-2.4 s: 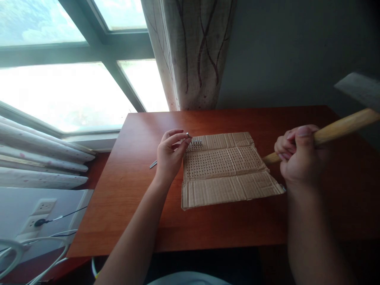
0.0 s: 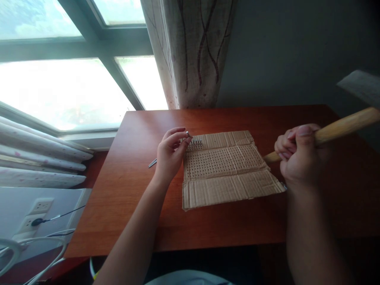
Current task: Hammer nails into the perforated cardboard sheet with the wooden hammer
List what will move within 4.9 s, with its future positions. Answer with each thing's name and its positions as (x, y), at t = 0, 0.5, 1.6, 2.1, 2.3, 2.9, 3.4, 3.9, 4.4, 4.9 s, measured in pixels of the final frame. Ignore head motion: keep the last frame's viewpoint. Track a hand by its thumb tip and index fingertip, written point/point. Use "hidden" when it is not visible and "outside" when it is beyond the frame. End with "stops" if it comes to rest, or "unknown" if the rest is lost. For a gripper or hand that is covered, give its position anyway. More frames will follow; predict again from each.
wooden-handled hammer: (341, 127) (341, 127) (341, 127) (338, 128) (320, 123) (228, 124) (217, 128) stops
left hand: (191, 139)/(191, 139) (191, 140)/(192, 138) (191, 140)/(192, 139) (192, 140)/(192, 139) (192, 140)/(192, 139) (191, 140)/(193, 138) (191, 141)/(194, 140) (192, 144)/(193, 139) (196, 147)/(193, 140) (197, 148)/(195, 139)
right hand: (300, 127)/(295, 141) (299, 128)/(294, 142) (298, 128)/(294, 142) (295, 127)/(292, 142) (284, 125)/(283, 138) (221, 137)/(240, 143) (211, 138)/(231, 144) (215, 137)/(232, 145) (217, 135)/(233, 144) (218, 137)/(233, 145)

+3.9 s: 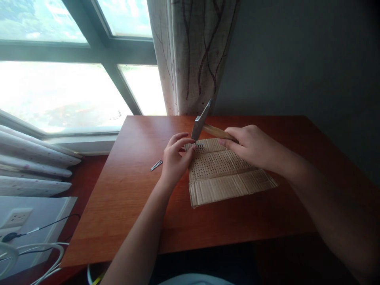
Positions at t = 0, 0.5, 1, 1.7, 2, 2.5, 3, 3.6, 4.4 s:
wooden-handled hammer: (222, 134) (223, 132) (222, 133) (225, 131) (223, 135) (222, 134) (227, 130) (219, 138) (216, 142)
left hand: (195, 148)/(196, 143) (198, 151)/(195, 145) (200, 152)/(197, 144) stops
right hand: (218, 142)/(233, 149) (220, 140)/(234, 148) (221, 142)/(234, 148) (223, 140)/(237, 147) (220, 142)/(235, 149) (220, 142)/(234, 150) (223, 139)/(237, 147) (219, 144)/(232, 151) (217, 148)/(226, 154)

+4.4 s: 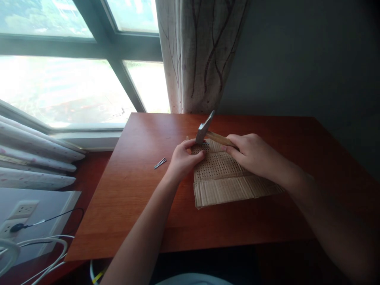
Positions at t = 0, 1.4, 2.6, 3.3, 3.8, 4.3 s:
wooden-handled hammer: (223, 141) (287, 116) (330, 137) (331, 140) (325, 138) (277, 143)
small metal nail: hidden hidden (161, 162) (161, 160) (174, 143) (188, 140)
left hand: (206, 152)/(205, 142) (207, 151)/(206, 141) (159, 160)/(158, 162) (160, 158)/(157, 162) (178, 145)/(174, 144) (194, 142)/(191, 142)
right hand: (223, 147)/(233, 154) (267, 122)/(276, 133) (299, 133)/(299, 151) (300, 136)/(300, 154) (294, 134)/(296, 152) (266, 144)/(264, 155)

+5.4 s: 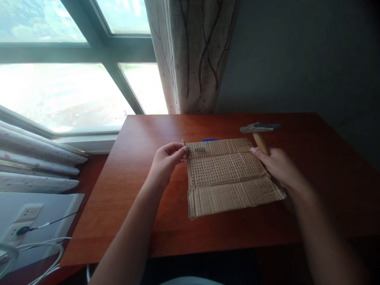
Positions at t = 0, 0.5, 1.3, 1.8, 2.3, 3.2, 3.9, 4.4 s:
wooden-handled hammer: (263, 146) (282, 144) (271, 150) (270, 150) (270, 149) (268, 149) (234, 135) (218, 135)
small metal nail: (183, 144) (177, 137) (191, 144) (193, 144) (192, 143) (192, 143) (194, 144) (194, 146)
left hand: (191, 148)/(188, 150) (183, 142)/(181, 143) (193, 146)/(193, 145) (195, 148)/(195, 147) stops
right hand: (250, 149)/(253, 160) (267, 143)/(265, 151) (257, 150)/(255, 156) (257, 151)/(254, 155) (256, 151)/(254, 156) (255, 151)/(255, 157) (232, 143)/(246, 153) (215, 143)/(232, 153)

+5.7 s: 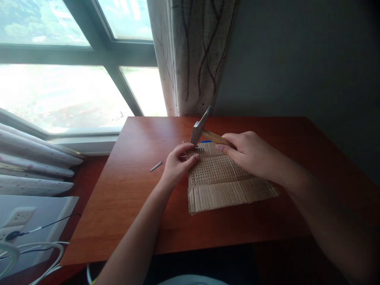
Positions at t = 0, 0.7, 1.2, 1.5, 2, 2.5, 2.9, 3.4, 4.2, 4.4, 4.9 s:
wooden-handled hammer: (218, 139) (217, 139) (218, 138) (221, 134) (218, 137) (220, 138) (220, 138) (218, 130) (219, 129) (217, 134) (223, 130)
left hand: (200, 157)/(197, 149) (195, 150)/(194, 148) (195, 150)/(195, 147) (195, 150)/(194, 147) (195, 150)/(195, 148) (198, 153)/(196, 146) (202, 156)/(199, 148) stops
right hand: (216, 147)/(229, 155) (215, 147)/(229, 155) (217, 145)/(231, 153) (219, 143)/(233, 152) (215, 145)/(229, 154) (217, 145)/(229, 155) (218, 146)/(230, 155) (214, 138)/(231, 147) (216, 137)/(233, 146) (215, 141)/(229, 150) (217, 138)/(233, 147)

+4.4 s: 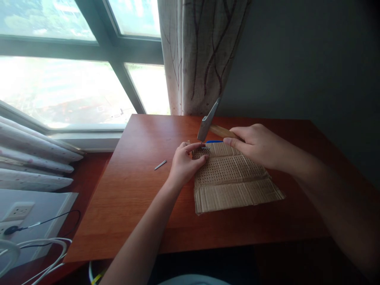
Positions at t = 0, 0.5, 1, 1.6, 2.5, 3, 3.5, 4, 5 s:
wooden-handled hammer: (227, 134) (233, 130) (225, 136) (226, 142) (285, 125) (319, 136) (322, 142) (330, 144) (331, 145)
small metal nail: (160, 165) (160, 165) (160, 165) (160, 165) (160, 165) (160, 165) (160, 165) (160, 165) (165, 158)
left hand: (207, 156)/(205, 146) (207, 157)/(206, 146) (208, 156)/(206, 147) (208, 156)/(206, 147) (205, 151)/(201, 140) (187, 143)/(185, 138) (168, 158)/(169, 158) (162, 165)/(159, 167) (165, 161)/(164, 161)
right hand: (224, 140)/(239, 150) (227, 138)/(243, 148) (224, 142)/(238, 152) (223, 149)/(233, 157) (263, 129)/(268, 133) (292, 131)/(290, 143) (293, 136)/(292, 148) (299, 139)/(297, 150) (302, 137)/(295, 149)

